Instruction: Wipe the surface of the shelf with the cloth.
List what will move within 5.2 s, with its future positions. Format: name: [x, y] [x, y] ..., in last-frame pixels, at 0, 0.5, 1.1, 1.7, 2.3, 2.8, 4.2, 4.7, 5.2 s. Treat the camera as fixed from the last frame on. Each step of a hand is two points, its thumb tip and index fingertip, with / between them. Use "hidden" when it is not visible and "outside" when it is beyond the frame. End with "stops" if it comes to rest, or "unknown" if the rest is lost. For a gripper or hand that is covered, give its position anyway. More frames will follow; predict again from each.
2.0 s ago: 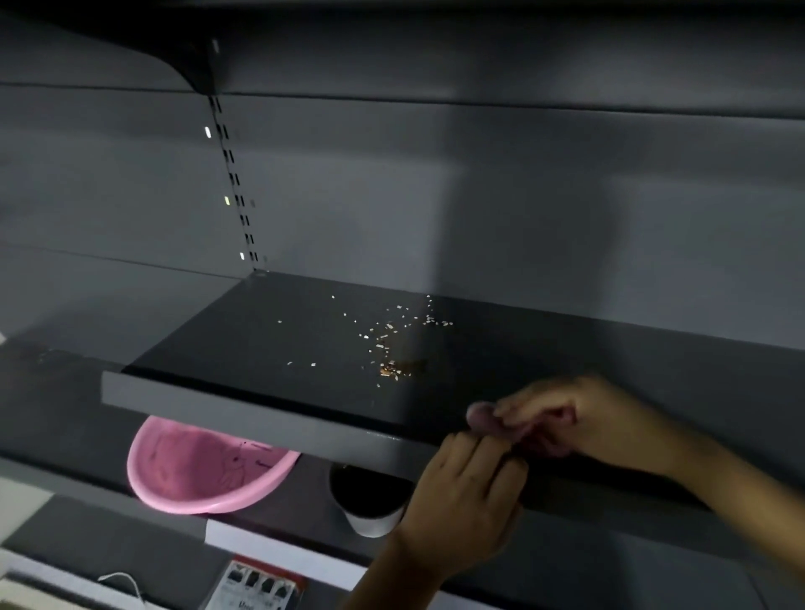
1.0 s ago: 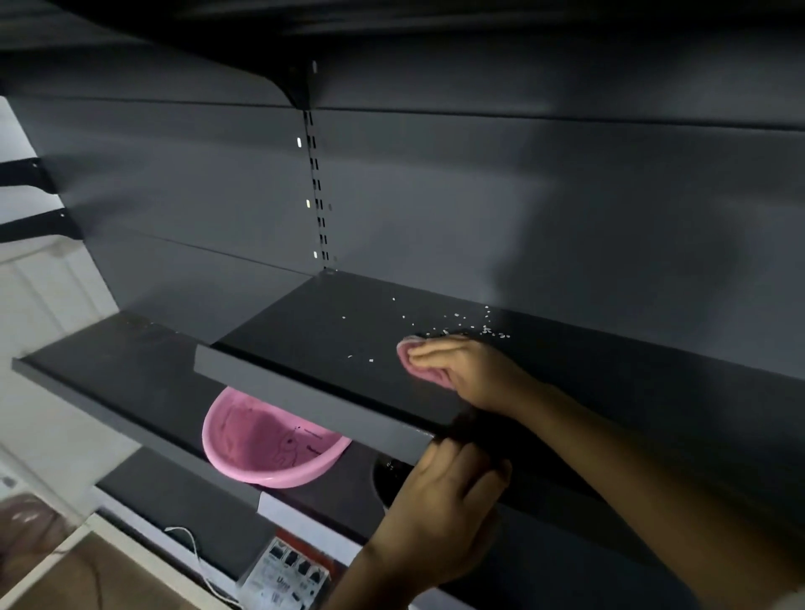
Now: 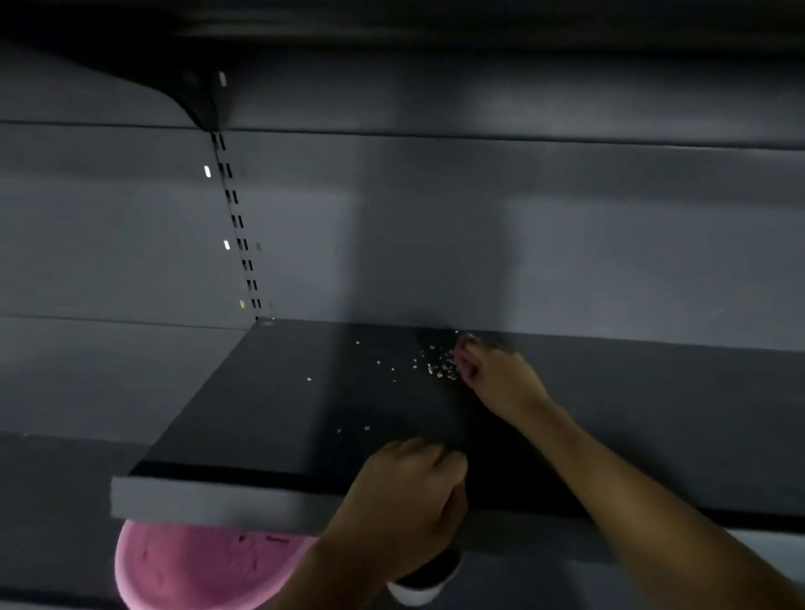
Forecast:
pink cloth: [465, 360] [580, 413] [485, 360] [396, 363] [409, 337] [525, 370] [268, 464] [273, 373] [449, 359]
pile of soil crumbs: [439, 366] [372, 364] [372, 364] [360, 370] [287, 370] stops
left hand: [461, 482]/[448, 491] [459, 486]/[448, 498] [453, 484]/[436, 497] [454, 485]/[437, 492] [458, 486]/[439, 494] [456, 484]/[437, 491] [354, 508]/[350, 521] [326, 523]/[318, 523] [252, 457]/[254, 465]
right hand: [464, 359]/[459, 355] [586, 424]/[567, 409] [506, 371]/[475, 339] [399, 368]/[387, 352] [412, 343]/[402, 338] [536, 375]/[509, 368] [300, 441]/[258, 443] [276, 365]/[248, 362] [451, 367]/[447, 354]

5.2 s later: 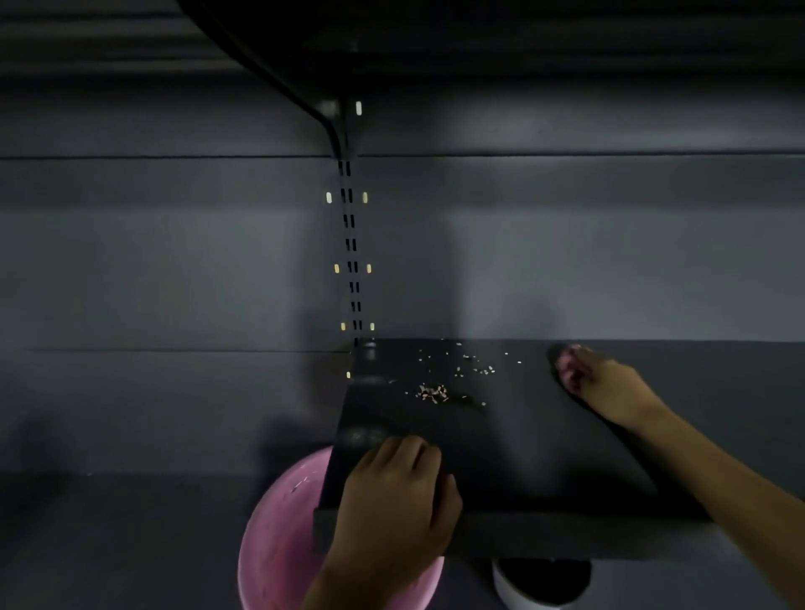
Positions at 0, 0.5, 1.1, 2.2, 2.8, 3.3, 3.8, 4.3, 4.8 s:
pink cloth: [571, 370] [507, 343] [451, 338] [542, 392] [459, 328] [434, 342] [402, 345] [432, 352] [468, 360]
left hand: [453, 481]/[441, 490] [453, 493]/[440, 494] [454, 492]/[443, 493] [448, 483]/[438, 489] [449, 489]/[438, 493] [452, 493]/[441, 493] [455, 493]/[446, 493] [445, 488]/[435, 492] [366, 539]/[380, 519]
right hand: [577, 378]/[565, 365] [507, 341]/[494, 329] [462, 334]/[434, 323] [559, 398]/[523, 374] [477, 332]/[454, 321] [441, 345]/[424, 338] [410, 351]/[390, 341] [440, 358]/[417, 344] [483, 360]/[453, 345]

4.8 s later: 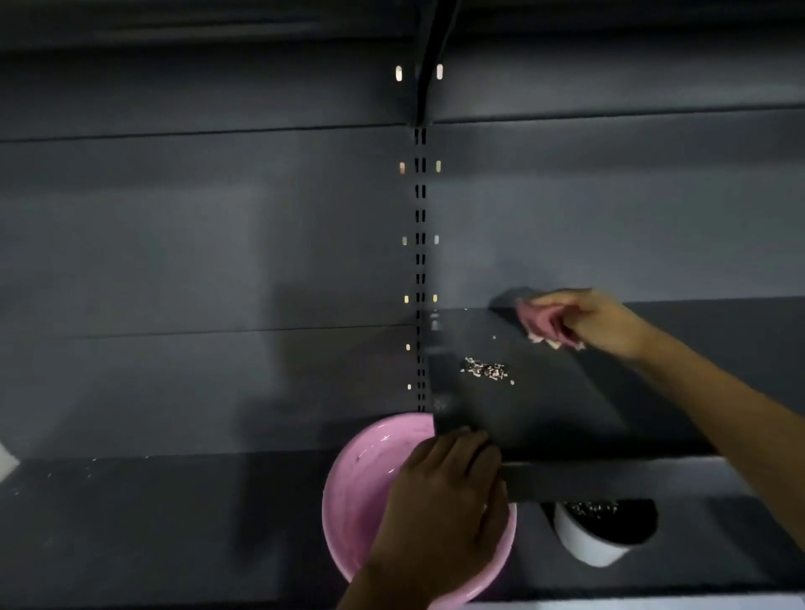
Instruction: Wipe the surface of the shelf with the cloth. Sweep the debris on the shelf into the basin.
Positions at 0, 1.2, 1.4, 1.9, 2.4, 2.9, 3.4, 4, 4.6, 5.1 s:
pink cloth: [547, 323] [488, 372] [494, 347] [471, 362] [451, 370] [444, 353] [472, 397] [551, 329] [396, 369] [358, 425]
pink plastic basin: [409, 508] [409, 508] [409, 508] [417, 511] [426, 506] [446, 488] [455, 491] [419, 477] [414, 462] [393, 518]
pile of soil crumbs: [487, 370] [487, 370] [471, 367] [460, 379] [439, 387] [417, 504] [443, 513] [407, 501] [403, 495] [379, 552]
left hand: [499, 488]/[500, 471] [455, 510]/[471, 472] [355, 475]/[360, 453] [361, 559]/[341, 506] [355, 539]/[339, 486] [369, 520]/[352, 459] [371, 514]/[355, 455] [346, 491]/[345, 463] [343, 487]/[330, 428] [322, 526]/[316, 476]
right hand: [564, 322]/[530, 309] [507, 376]/[470, 360] [515, 354]/[479, 333] [486, 367]/[455, 344] [469, 374]/[437, 351] [455, 361]/[427, 345] [496, 408]/[462, 397] [552, 336]/[552, 317] [404, 369]/[378, 364] [369, 408]/[348, 383]

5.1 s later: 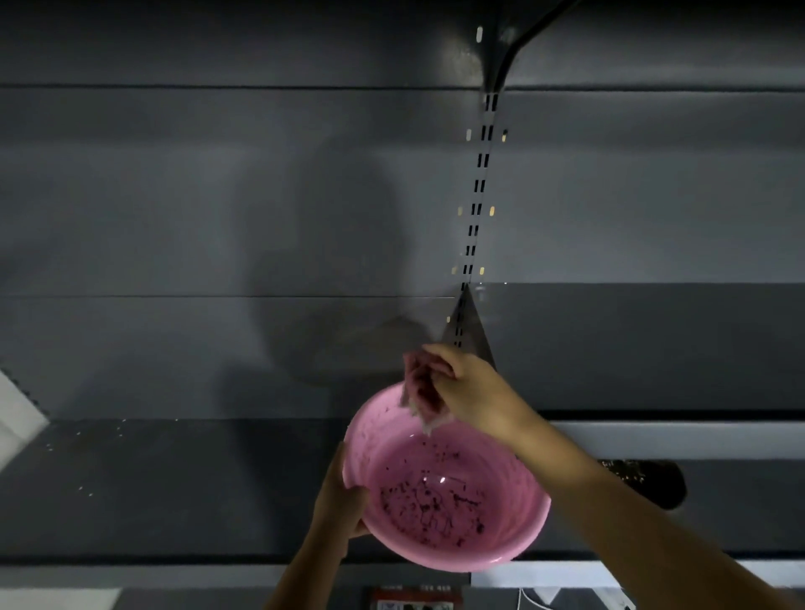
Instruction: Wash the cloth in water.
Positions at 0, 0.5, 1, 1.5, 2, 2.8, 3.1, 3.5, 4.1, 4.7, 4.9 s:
pink cloth: [425, 385] [442, 473] [431, 449] [393, 454] [399, 456] [399, 454] [393, 445] [379, 439] [406, 449] [408, 489] [406, 494]
pink plastic basin: [447, 475] [413, 489] [420, 488] stops
pile of soil crumbs: [431, 507] [403, 524] [413, 529] stops
left hand: [376, 482]/[366, 436] [363, 510]/[333, 476] [411, 427]/[410, 405] [348, 422]/[365, 405] [325, 427]/[316, 441] [338, 439]/[334, 458] [378, 413]/[373, 438] [372, 406]/[376, 432] [382, 445]/[386, 427] [376, 489]/[385, 452] [371, 471]/[381, 471]
right hand: [438, 369]/[413, 344] [451, 451]/[440, 441] [425, 444]/[420, 412] [403, 445]/[431, 390] [428, 414]/[424, 420] [445, 423]/[446, 441] [397, 398]/[405, 429] [381, 431]/[374, 418] [428, 383]/[414, 382] [432, 468]/[416, 438] [422, 457]/[416, 453]

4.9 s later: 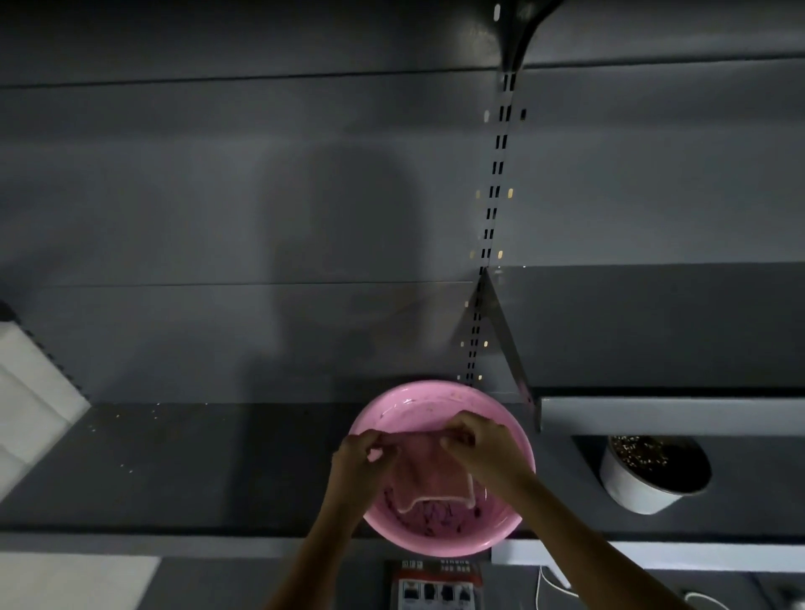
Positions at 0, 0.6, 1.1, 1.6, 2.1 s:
pink cloth: [428, 470] [438, 496] [433, 467] stops
left hand: [393, 448]/[403, 448] [414, 501]/[400, 473] [403, 463]/[410, 462] [401, 471]/[403, 456] [411, 480]/[414, 463]
right hand: [443, 435]/[437, 431] [461, 511]/[459, 493] [451, 471]/[460, 437] [443, 477]/[437, 471] [443, 486]/[437, 475]

